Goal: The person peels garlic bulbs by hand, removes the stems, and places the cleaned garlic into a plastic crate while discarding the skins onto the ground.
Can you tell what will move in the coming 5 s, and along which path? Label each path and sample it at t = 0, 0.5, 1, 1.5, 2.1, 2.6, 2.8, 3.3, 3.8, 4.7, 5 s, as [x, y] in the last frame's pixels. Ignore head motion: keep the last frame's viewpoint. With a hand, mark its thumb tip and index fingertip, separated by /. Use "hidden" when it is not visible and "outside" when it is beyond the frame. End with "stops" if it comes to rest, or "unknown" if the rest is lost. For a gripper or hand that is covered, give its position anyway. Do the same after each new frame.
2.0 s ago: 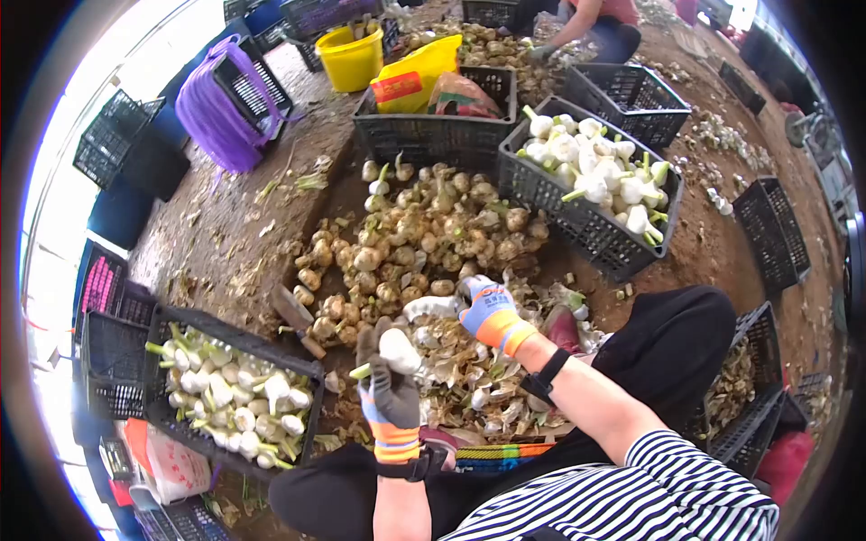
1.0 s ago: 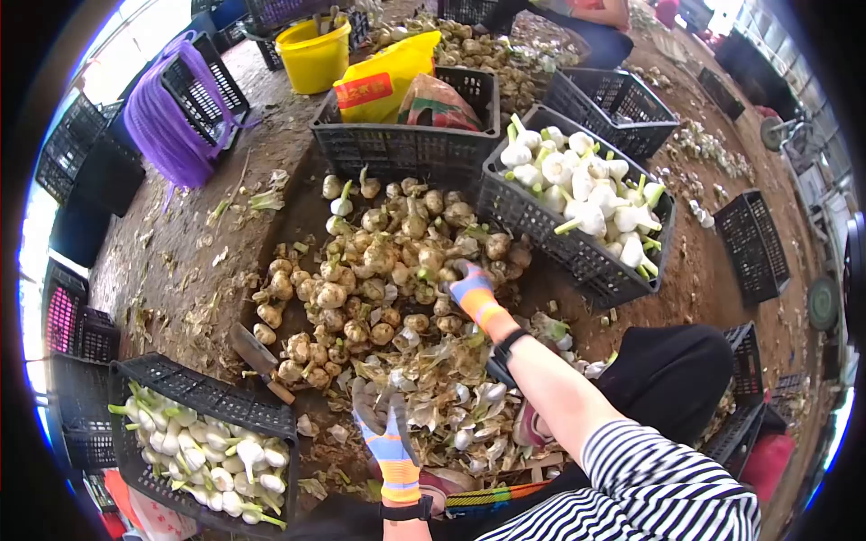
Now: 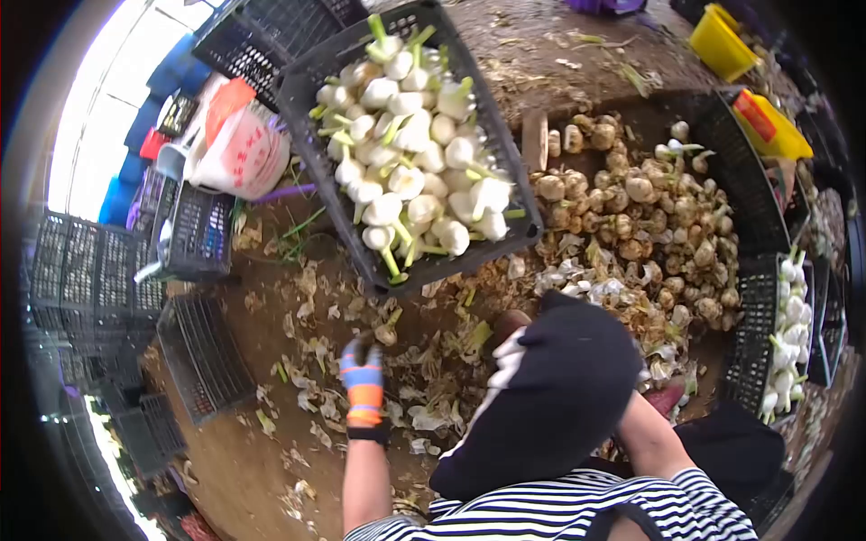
garlic bulb with thick green stem: [387, 333] [380, 332] [734, 448] [741, 382] [716, 358] [706, 349] [697, 349] [691, 367] [683, 370] [697, 345] hidden
left hand: [375, 348]/[367, 335] [386, 326]/[386, 320] [719, 477]/[786, 428] [723, 405]/[754, 373] [706, 388]/[726, 337] [712, 367]/[708, 318] [700, 368]/[704, 322] [686, 395]/[708, 326] [683, 392]/[710, 331] [696, 341]/[693, 309] [690, 316]/[679, 285]
right hand: [524, 333]/[523, 324] [631, 299]/[630, 291] [758, 478]/[754, 378] [753, 397]/[756, 360] [719, 371]/[721, 345] [704, 365]/[715, 349] [706, 364]/[711, 355] [701, 368]/[709, 344] [691, 375]/[696, 356] [713, 342]/[709, 324] [783, 360]/[781, 346]

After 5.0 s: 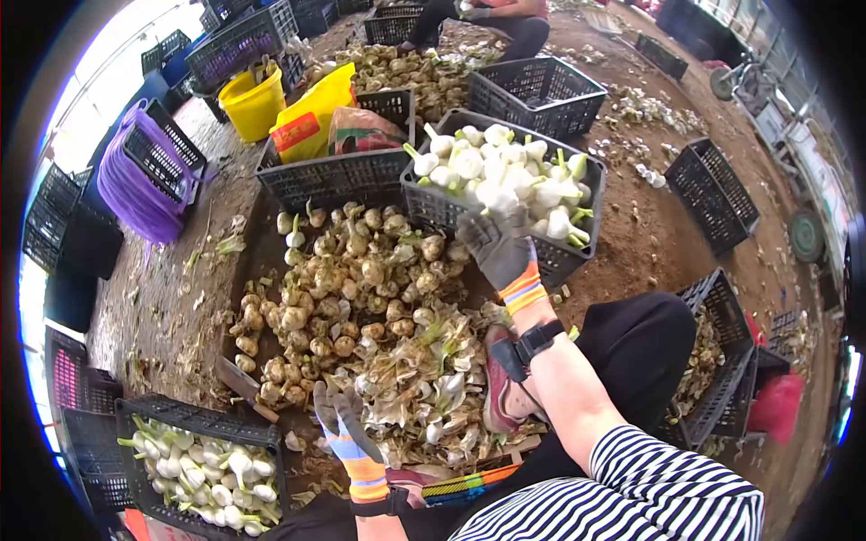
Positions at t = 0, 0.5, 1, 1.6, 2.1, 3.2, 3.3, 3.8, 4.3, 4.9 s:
garlic bulb with slender green stem: hidden [376, 327] [323, 411] [322, 424] [315, 420] [325, 425] [330, 427] [308, 414] [242, 444] hidden
left hand: [335, 400]/[321, 384] [342, 394]/[335, 379] [344, 416]/[300, 404] [312, 440]/[294, 417] [331, 430]/[297, 410] [350, 431]/[308, 404] [356, 431]/[314, 405] [303, 429]/[291, 415] [235, 462]/[235, 434] [309, 403]/[315, 380]
right hand: [491, 221]/[473, 222] [380, 332]/[376, 307] [321, 412]/[320, 395] [351, 410]/[329, 399] [333, 419]/[320, 404] [362, 420]/[329, 400] [359, 425]/[337, 408] [336, 415]/[326, 397] [416, 357]/[410, 343] [345, 396]/[330, 365]

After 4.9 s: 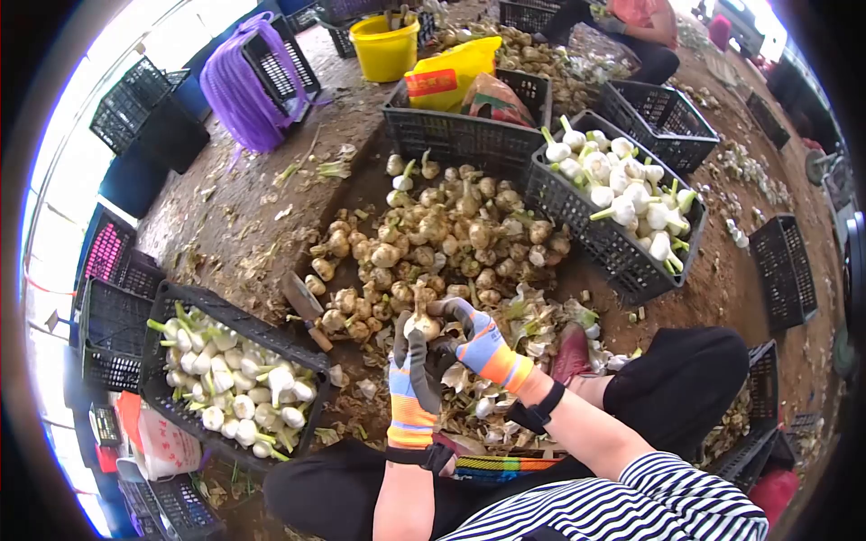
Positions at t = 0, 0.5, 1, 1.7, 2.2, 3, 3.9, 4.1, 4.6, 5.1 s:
garlic bulb with short stem: [422, 327] [409, 356] [422, 361] [415, 360] [422, 359] [414, 364] [422, 376] [430, 389] [435, 389] [428, 386]
left hand: [409, 335]/[415, 315] [418, 367]/[390, 344] [443, 376]/[403, 349] [438, 380]/[395, 352] [439, 381]/[407, 343] [435, 378]/[404, 339] [454, 393]/[414, 338] [464, 395]/[428, 339] [468, 397]/[432, 342] [451, 395]/[422, 340]
right hand: [441, 339]/[437, 305] [415, 351]/[410, 331] [440, 368]/[420, 329] [443, 364]/[423, 334] [461, 364]/[439, 330] [447, 358]/[438, 338] [455, 367]/[443, 335] [458, 388]/[448, 370] [469, 388]/[456, 368] [462, 390]/[445, 368]

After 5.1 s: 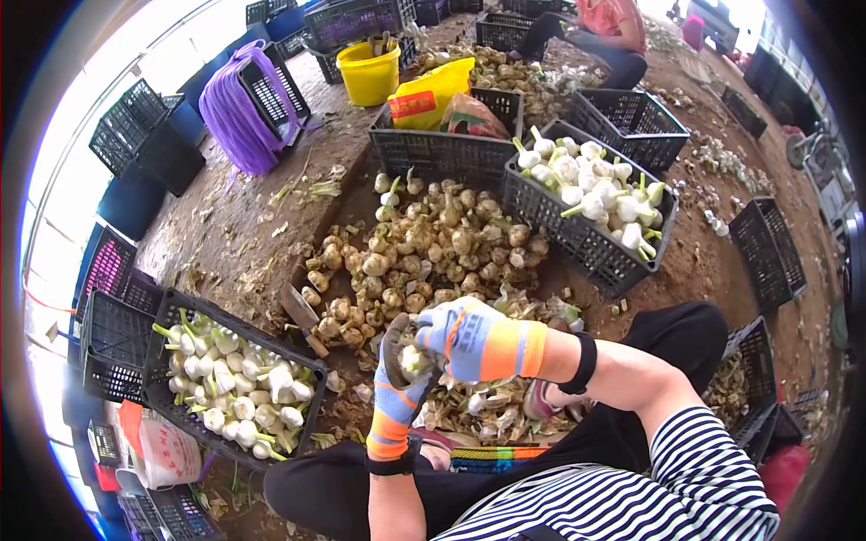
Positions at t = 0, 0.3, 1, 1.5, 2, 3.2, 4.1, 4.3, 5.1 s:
garlic bulb with short stem: [414, 360] [415, 354] [390, 336] [404, 332] [403, 335] [387, 340] [383, 352] [362, 356] hidden
left hand: [435, 368]/[407, 321] [436, 363]/[402, 320] [375, 344]/[373, 333] [400, 343]/[400, 331] [402, 346]/[405, 333] [383, 346]/[377, 337] [380, 363]/[386, 350] [351, 368]/[351, 357] [354, 341]/[336, 324]
right hand: [444, 361]/[428, 343] [435, 345]/[425, 327] [449, 301]/[451, 294] [426, 331]/[424, 318] [426, 343]/[420, 322] [408, 333]/[408, 330] [394, 348]/[396, 348] [388, 358]/[389, 361] [438, 297]/[434, 289]

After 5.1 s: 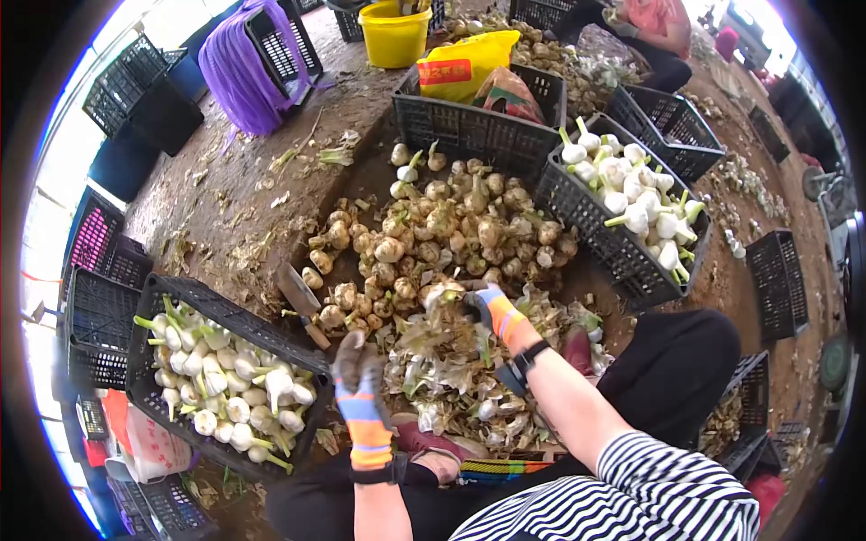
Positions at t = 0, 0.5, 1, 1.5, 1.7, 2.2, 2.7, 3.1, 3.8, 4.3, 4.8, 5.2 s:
garlic bulb with long green stem: [442, 298] [423, 351] [435, 371] [435, 379] [426, 374] [433, 394] [426, 366] [410, 370] hidden hidden hidden hidden
garlic bulb with long pale stem: hidden hidden hidden hidden hidden hidden hidden hidden [497, 291] [442, 385] [456, 427] [461, 446]
left hand: [374, 360]/[351, 335] [446, 370]/[397, 337] [455, 393]/[407, 351] [419, 387]/[425, 354] [436, 386]/[416, 350] [469, 398]/[426, 350] [432, 385]/[398, 354] [378, 385]/[379, 360] [369, 349]/[361, 324] [450, 369]/[402, 335] [463, 386]/[415, 362] [450, 419]/[417, 359]
right hand: [461, 296]/[455, 285] [435, 346]/[430, 333] [469, 370]/[459, 348] [474, 372]/[465, 353] [474, 371]/[463, 349] [472, 398]/[455, 369] [457, 381]/[457, 360] [482, 322]/[487, 302] [488, 291]/[486, 276] [458, 356]/[449, 337] [452, 377]/[443, 360] [466, 396]/[447, 368]

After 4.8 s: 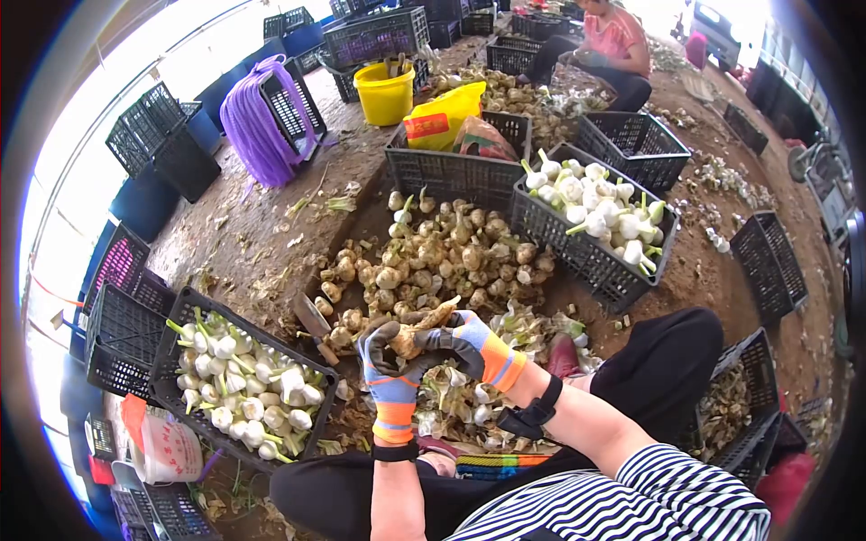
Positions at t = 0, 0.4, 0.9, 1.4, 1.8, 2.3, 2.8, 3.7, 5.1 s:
garlic bulb with long pale stem: [410, 339] [411, 346] [415, 345] [412, 352] [406, 365] [412, 359] [386, 343] [226, 346] [226, 346]
garlic bulb with broad green stem: hidden hidden hidden hidden hidden hidden hidden [401, 306] [372, 341]
left hand: [436, 353]/[396, 328] [418, 362]/[396, 325] [407, 347]/[404, 324] [436, 359]/[404, 324] [434, 382]/[402, 333] [433, 370]/[406, 329] [376, 352]/[372, 342] [219, 380]/[225, 349] [365, 356]/[343, 331]
right hand: [421, 334]/[416, 324] [434, 351]/[417, 329] [436, 338]/[422, 328] [437, 332]/[432, 322] [469, 311]/[464, 292] [435, 370]/[424, 358] [415, 335]/[415, 324] [404, 303]/[400, 291] [395, 346]/[387, 328]

